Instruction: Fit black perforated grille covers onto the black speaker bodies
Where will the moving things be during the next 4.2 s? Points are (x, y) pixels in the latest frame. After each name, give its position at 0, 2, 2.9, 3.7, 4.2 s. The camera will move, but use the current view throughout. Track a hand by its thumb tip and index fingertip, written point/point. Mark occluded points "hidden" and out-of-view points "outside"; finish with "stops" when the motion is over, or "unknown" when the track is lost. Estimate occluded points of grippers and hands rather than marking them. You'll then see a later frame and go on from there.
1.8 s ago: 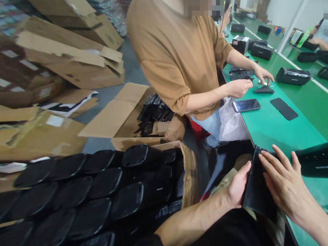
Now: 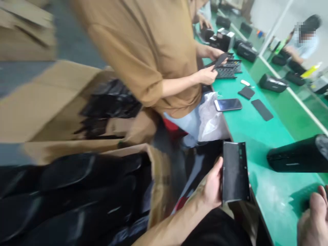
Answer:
black speaker body: (298, 155) (278, 172) (272, 159) (294, 170) (306, 152)
black perforated grille cover: (235, 172) (250, 171) hidden hidden hidden
left hand: (224, 157)/(247, 168) (243, 160)/(270, 161) (252, 151)/(264, 143) (260, 158)/(271, 115) unknown
right hand: (305, 193)/(324, 187) (273, 156)/(280, 132) (266, 151)/(275, 126) (302, 196)/(315, 168) (288, 172)/(326, 146)

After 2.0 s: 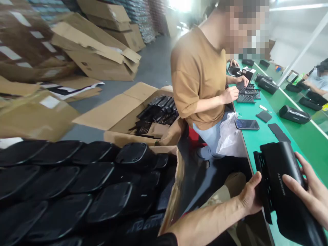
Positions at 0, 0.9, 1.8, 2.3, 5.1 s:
black speaker body: (291, 191) (285, 176) (300, 186) (309, 170) hidden
left hand: (257, 172)/(283, 180) (266, 164)/(277, 161) (272, 168)/(283, 135) unknown
right hand: (285, 174)/(294, 154) (279, 168)/(289, 147) (316, 220)/outside (301, 193)/outside unknown

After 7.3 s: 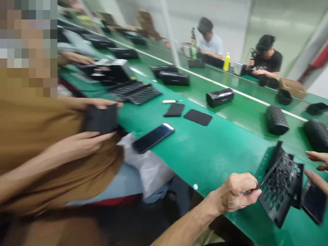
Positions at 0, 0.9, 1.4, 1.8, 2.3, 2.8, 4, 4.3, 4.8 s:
black perforated grille cover: (278, 186) (236, 177) (236, 177) (236, 177) (236, 177) (240, 176) (235, 185) (235, 189) (236, 189)
black fabric liner sheet: (198, 117) (200, 117) (206, 126) (213, 137) (230, 162) (237, 178) (221, 195) (221, 199) (221, 201)
left hand: (261, 192)/(255, 195) (209, 132)/(208, 128) (213, 129)/(208, 122) (212, 122)/(206, 117) (228, 162)/(231, 161) (228, 194)/(230, 186) (205, 191)/(206, 179) (204, 195)/(208, 181) (205, 208)/(208, 184)
right hand: (305, 173)/(304, 156) (208, 121)/(212, 120) unknown

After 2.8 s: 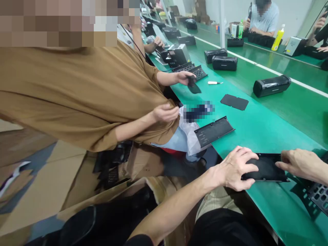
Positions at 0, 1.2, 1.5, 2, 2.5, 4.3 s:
black perforated grille cover: (265, 167) (260, 173) (259, 177) (260, 178) (260, 177) (251, 179)
black fabric liner sheet: (266, 167) (252, 177) (250, 181) (249, 182) (249, 181) (240, 183)
left hand: (253, 179)/(256, 172) (233, 167)/(235, 158) (232, 171)/(236, 160) (231, 181)/(236, 163) (232, 183)/(235, 164) unknown
right hand: (277, 163)/(287, 166) (278, 166)/(278, 163) (278, 170)/(280, 168) (276, 168)/(278, 166) (277, 168)/(281, 165) (260, 152)/(264, 156)

